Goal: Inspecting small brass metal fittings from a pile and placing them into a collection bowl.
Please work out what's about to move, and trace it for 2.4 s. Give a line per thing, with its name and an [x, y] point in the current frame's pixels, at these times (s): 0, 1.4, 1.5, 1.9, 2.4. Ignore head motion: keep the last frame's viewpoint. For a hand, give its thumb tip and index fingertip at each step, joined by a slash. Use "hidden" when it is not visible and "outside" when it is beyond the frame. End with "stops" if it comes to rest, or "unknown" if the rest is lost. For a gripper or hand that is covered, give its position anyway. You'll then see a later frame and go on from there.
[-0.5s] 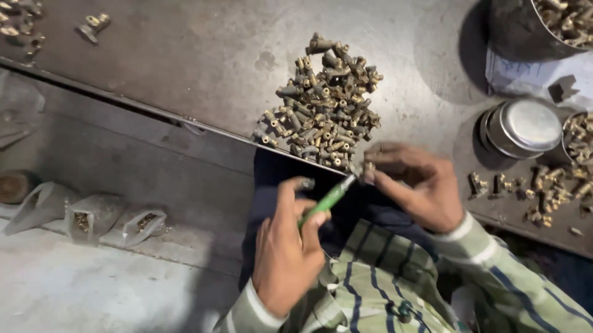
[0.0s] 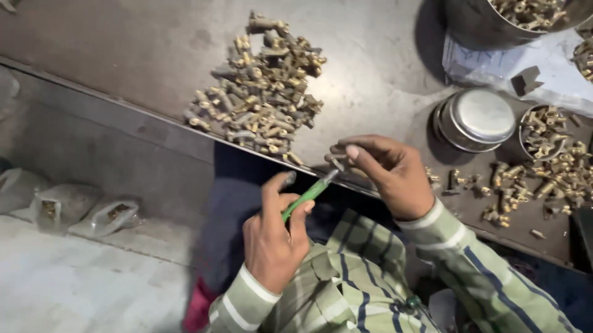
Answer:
green-handled screwdriver: [309, 195] [359, 202] [368, 204] [441, 235] [448, 236]
small tapered brass pin: [336, 164] [387, 159] [396, 158] [381, 170] [386, 169]
left hand: [305, 199]/[284, 174] [352, 212]/[326, 174] [364, 214]/[336, 171] [369, 220]/[361, 160] [364, 209]/[378, 161]
right hand: [353, 157]/[345, 143] [408, 167]/[387, 159] [384, 196]/[365, 182] [412, 197]/[391, 175] [414, 196]/[393, 175]

